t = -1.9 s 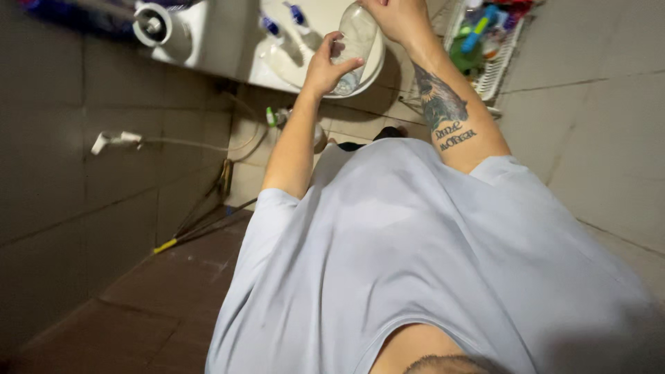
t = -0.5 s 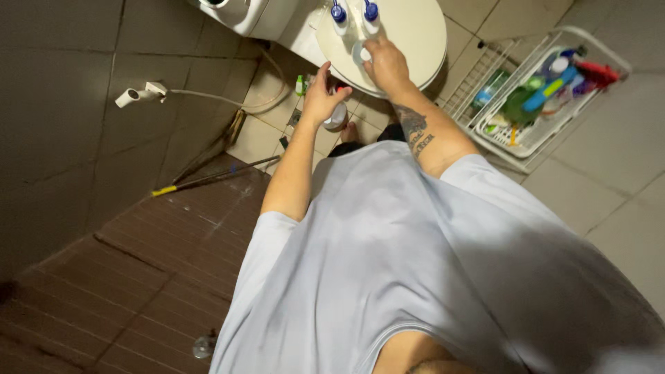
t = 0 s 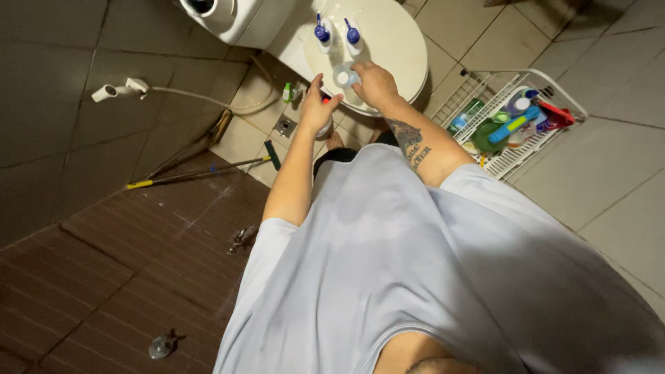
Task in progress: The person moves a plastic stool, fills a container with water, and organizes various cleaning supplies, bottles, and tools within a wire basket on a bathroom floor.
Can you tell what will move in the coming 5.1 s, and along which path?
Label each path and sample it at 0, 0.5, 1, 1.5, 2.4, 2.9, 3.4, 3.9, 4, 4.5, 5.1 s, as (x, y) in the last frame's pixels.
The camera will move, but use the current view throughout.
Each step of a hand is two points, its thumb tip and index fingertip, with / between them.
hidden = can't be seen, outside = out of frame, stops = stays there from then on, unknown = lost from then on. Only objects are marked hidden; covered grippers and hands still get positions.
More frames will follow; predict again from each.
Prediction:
beige plastic chair: hidden hidden hidden outside outside (589, 23) stops
left hand: (340, 97)/(319, 74) (346, 79)/(330, 51) (399, 40)/(393, 2) outside outside outside outside outside outside outside (435, 28)/(434, 7)
right hand: (354, 88)/(353, 70) (387, 80)/(391, 67) (432, 40)/(442, 28) outside outside outside outside outside outside outside (435, 37)/(447, 24)

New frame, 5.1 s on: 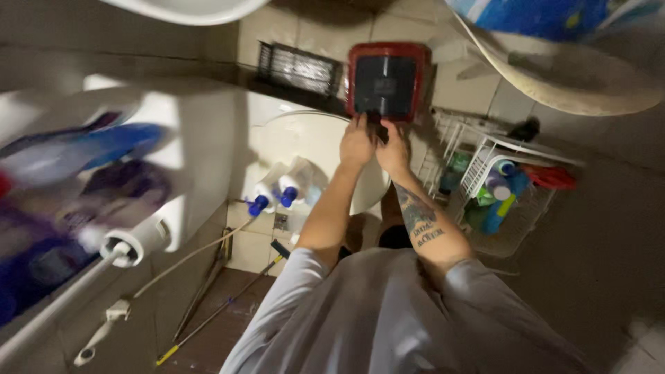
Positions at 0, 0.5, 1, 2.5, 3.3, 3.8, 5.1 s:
clear plastic bottle with white cap: (298, 218) (298, 218) (298, 218) (314, 198) (395, 150) (408, 123) (422, 255)
left hand: (373, 132)/(363, 111) (320, 208)/(307, 188) (281, 255)/(267, 238) (307, 247)/(304, 229) (392, 200)/(381, 172) (379, 160)/(367, 135) (398, 277)/(398, 259)
right hand: (377, 138)/(384, 121) (345, 198)/(349, 181) (335, 241)/(339, 224) (337, 248)/(338, 232) (403, 196)/(415, 182) (421, 154)/(434, 144) (433, 296)/(446, 299)

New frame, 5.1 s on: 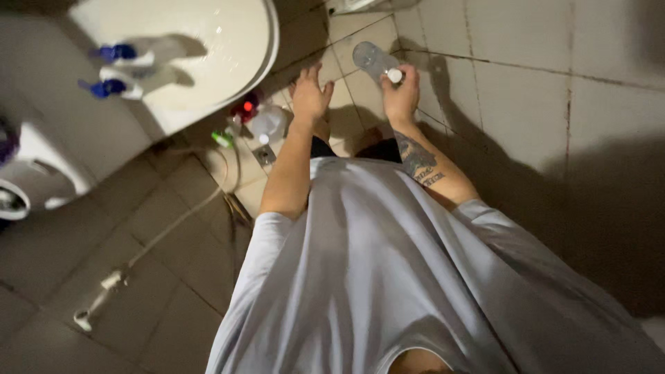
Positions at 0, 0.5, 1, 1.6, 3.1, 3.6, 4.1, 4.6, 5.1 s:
clear plastic bottle with white cap: (376, 62) (385, 29) (380, 6) outside hidden hidden hidden hidden hidden
white bottle with blue pump: (135, 86) (135, 86) (135, 86) (135, 86) (135, 86) (177, 45) (350, 39) (377, 23) (352, 21)
white bottle with blue pump: (146, 53) (146, 53) (146, 53) (146, 53) (146, 53) (187, 18) (366, 31) (401, 26) (375, 23)
left hand: (332, 81)/(319, 62) (363, 53)/(355, 28) (347, 14)/outside (360, 27)/outside (159, 82)/(127, 102) (187, 50)/(159, 41) (354, 53)/(347, 35) (384, 52)/(391, 39) (358, 43)/(359, 28)
right hand: (384, 75)/(399, 66) (385, 51)/(398, 50) (377, 23)/(389, 24) (371, 12)/(380, 11) (180, 69)/(161, 45) (187, 30)/(183, 18) (358, 46)/(364, 34) (395, 47)/(407, 41) (371, 35)/(382, 27)

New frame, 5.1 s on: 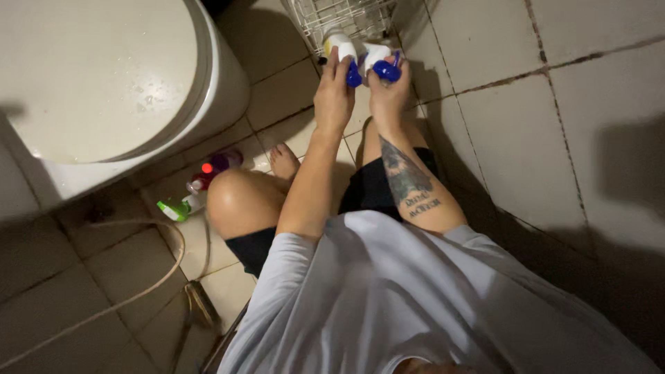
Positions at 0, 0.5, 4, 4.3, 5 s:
white bottle with blue pump: (343, 54) (332, 20) (290, 32) (290, 32) hidden
white bottle with blue pump: (379, 59) (369, 34) (323, 31) (323, 31) hidden
left hand: (349, 81)/(348, 56) (339, 56)/(344, 32) outside outside outside
right hand: (371, 72)/(387, 60) (363, 42)/(381, 34) unknown

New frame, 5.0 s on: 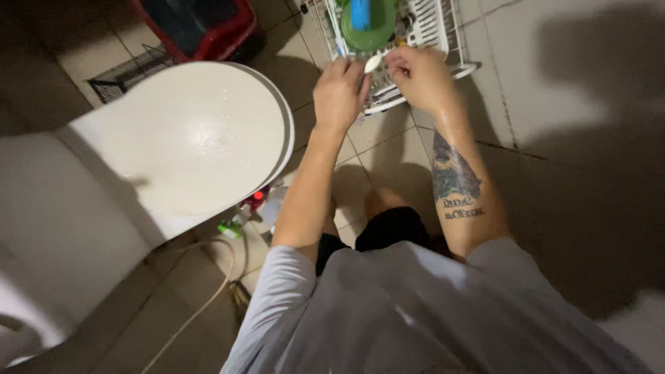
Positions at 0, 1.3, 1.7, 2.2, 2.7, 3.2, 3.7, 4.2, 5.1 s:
red trash bin with black swing lid: (199, 25) (199, 25) (199, 25) (199, 25) (199, 25) (199, 25) (191, 3) (201, 24) (201, 24)
small white and yellow tube: (373, 64) (348, 115) (352, 98) (304, 87) (259, 77) (215, 68) hidden hidden hidden
small white container with lime cap: hidden (373, 73) (391, 70) (413, 76) (364, 86) (247, 20) (224, 22) hidden hidden
blue toy water gun: (359, 14) (359, 14) (359, 14) (359, 14) (359, 14) (359, 14) (359, 14) (359, 14) outside
left hand: (367, 77)/(361, 66) (338, 119)/(333, 108) (346, 107)/(343, 96) (376, 91)/(372, 87) (339, 85)/(342, 76) (222, 61)/(207, 55) (197, 51)/(185, 48) (233, 38)/(222, 31) (383, 1)/outside
right hand: (391, 71)/(388, 60) (379, 93)/(369, 85) (397, 77)/(385, 65) (406, 98)/(403, 74) (358, 96)/(358, 71) (245, 33)/(246, 5) (215, 22)/(232, 12) (254, 42)/(255, 20) (405, 23)/(408, 10)

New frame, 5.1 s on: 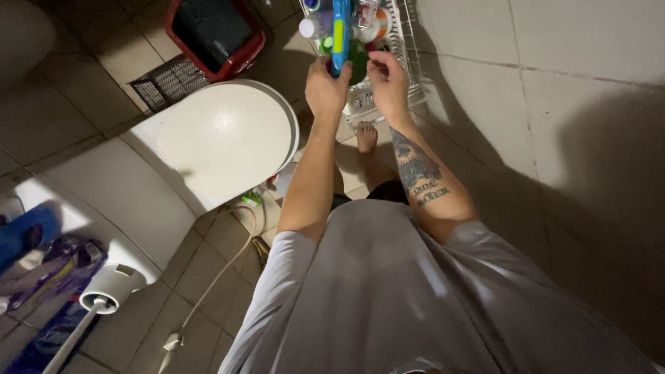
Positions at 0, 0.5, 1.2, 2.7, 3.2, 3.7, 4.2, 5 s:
blue toy water gun: (340, 37) (314, 55) (345, 146) hidden hidden hidden hidden hidden
left hand: (350, 63)/(331, 58) (285, 92)/(286, 86) (317, 151)/(305, 139) (339, 84)/(324, 64) (342, 81)/(329, 64) (335, 78)/(329, 56) (342, 59)/(337, 47) (395, 71)/(386, 65)
right hand: (371, 67)/(373, 57) (378, 57)/(378, 43) (359, 163)/(361, 158) (362, 61)/(370, 42) (363, 65)/(372, 50) (361, 64)/(367, 49) (363, 75)/(373, 67) (405, 68)/(408, 61)

